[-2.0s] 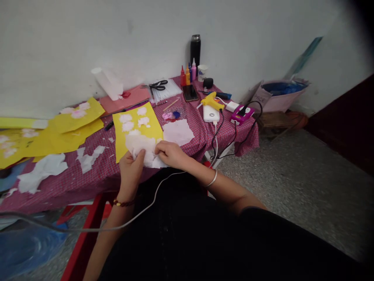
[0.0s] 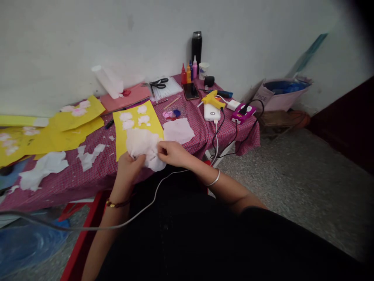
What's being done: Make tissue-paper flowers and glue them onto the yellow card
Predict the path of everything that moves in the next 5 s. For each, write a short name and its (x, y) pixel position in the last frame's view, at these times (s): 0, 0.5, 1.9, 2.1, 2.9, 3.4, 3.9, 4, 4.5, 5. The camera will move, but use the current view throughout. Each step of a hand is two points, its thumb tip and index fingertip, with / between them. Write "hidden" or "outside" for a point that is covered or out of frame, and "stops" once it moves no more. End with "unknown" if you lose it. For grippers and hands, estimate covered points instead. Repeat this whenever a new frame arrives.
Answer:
thin white tissue sheet with holes: (143, 147) (142, 142) (147, 148) (138, 144) (114, 150) (145, 149) (147, 157) (148, 158) (149, 151) (148, 159)
wrinkled white tissue layer: hidden hidden (161, 168) (168, 162) (169, 134) (174, 132) stops
left hand: (144, 155)/(146, 153) (146, 151)/(145, 158) (152, 158)/(147, 149) (143, 150)/(137, 141) (120, 157)/(112, 149) (150, 163)/(151, 157) (145, 156)/(150, 157) (144, 156)/(149, 159) (131, 155)/(135, 155) (143, 151)/(148, 152)
right hand: (161, 155)/(161, 157) (152, 168)/(149, 161) (152, 151)/(149, 137) (160, 149)/(153, 142) (158, 126)/(154, 111) (139, 138)/(147, 143) (138, 158)/(138, 151) (140, 157)/(140, 152) (157, 133)/(156, 137) (147, 150)/(145, 154)

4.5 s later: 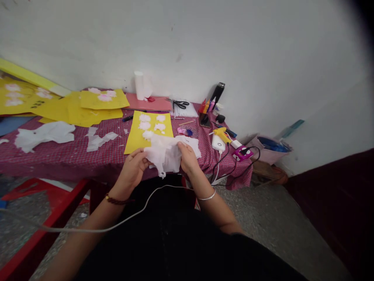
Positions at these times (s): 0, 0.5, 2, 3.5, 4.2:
thin white tissue sheet with holes: (163, 155) (161, 162) (163, 156) (166, 163) (164, 165)
left hand: (149, 152)/(151, 153) (160, 153)/(162, 155) (158, 159)/(155, 163) (159, 155)/(156, 158) (159, 156)/(155, 163)
right hand: (177, 142)/(172, 145) (165, 153)/(160, 156) (171, 147)/(172, 150) (175, 145)/(176, 149) (174, 147)/(176, 148)

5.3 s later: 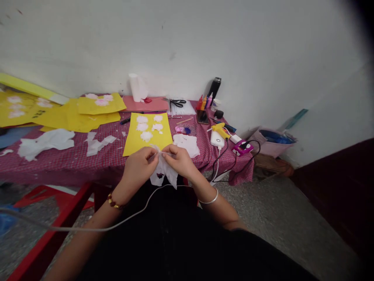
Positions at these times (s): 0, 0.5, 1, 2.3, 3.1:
thin white tissue sheet with holes: (163, 169) (162, 171) (161, 167) (163, 160) (153, 152)
left hand: (157, 156)/(157, 157) (156, 155)/(157, 158) (153, 156)/(152, 160) (155, 160)/(153, 164) (149, 145)/(155, 150)
right hand: (163, 154)/(161, 156) (162, 156)/(160, 157) (166, 152)/(165, 154) (169, 150)/(169, 153) (173, 145)/(173, 149)

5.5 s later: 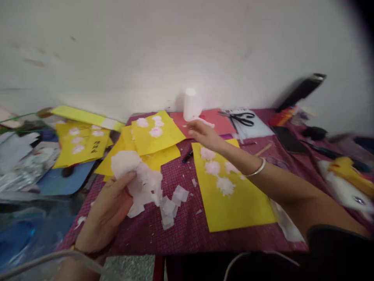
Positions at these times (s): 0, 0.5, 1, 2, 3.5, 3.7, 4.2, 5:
thin white tissue sheet with holes: (134, 176) (214, 192) (230, 223) (231, 254) (237, 229) (234, 232) (237, 233) (204, 224)
oval white tissue layer: (202, 123) (195, 126) stops
right hand: (188, 132)/(186, 128) (231, 190)/(226, 188) (258, 232)/(253, 224) (261, 270)/(241, 244) (258, 225)/(244, 220) (256, 223)/(245, 219) (265, 219)/(248, 219) (311, 199)/(299, 196)

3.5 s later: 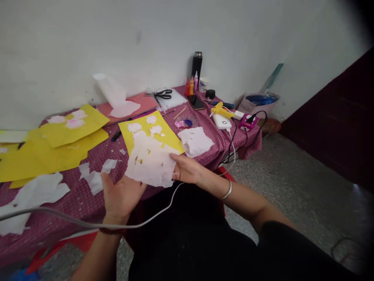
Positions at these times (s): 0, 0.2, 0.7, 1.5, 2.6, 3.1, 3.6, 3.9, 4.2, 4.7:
thin white tissue sheet with holes: (150, 162) (150, 166) (153, 165) (129, 171) (134, 169) stops
black-handled scissors: (160, 94) (160, 94) (160, 94) (160, 94) (159, 95) (149, 84) (111, 129) (117, 137) (125, 138) (170, 123)
left hand: (99, 170)/(133, 154) (114, 173)/(138, 159) (138, 167)/(142, 159) (115, 177)/(120, 161) unknown
right hand: (170, 156)/(160, 157) (169, 156)/(161, 156) (172, 150)/(162, 155) (188, 124)/(184, 126) (167, 98)/(163, 89) (158, 90)/(153, 72) (128, 128)/(111, 106) (123, 132)/(104, 114) (127, 131)/(109, 116) (173, 133)/(164, 123)

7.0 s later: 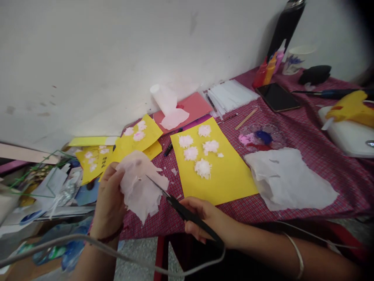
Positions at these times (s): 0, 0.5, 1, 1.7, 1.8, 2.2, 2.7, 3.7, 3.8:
thin white tissue sheet with holes: (141, 184) (150, 183) (155, 184) (159, 199) (160, 200) (157, 204) (141, 187) (149, 196) (149, 194)
black-handled scissors: (174, 203) (179, 199) (180, 195) (180, 194) (179, 195) (178, 192) (181, 203) (179, 210) (178, 210)
left hand: (128, 170)/(125, 169) (137, 171)/(129, 174) (144, 171)/(138, 176) (151, 179)/(143, 182) (152, 181)/(144, 184) (158, 198)/(157, 190) (141, 183)/(136, 178) (147, 191)/(147, 193) (149, 193)/(148, 196)
right hand: (179, 230)/(178, 214) (187, 227)/(177, 208) (187, 221)/(180, 205) (191, 219)/(179, 207) (191, 219)/(179, 207) (183, 210)/(179, 203) (194, 223)/(187, 224) (188, 249)/(182, 222) (188, 243)/(181, 221)

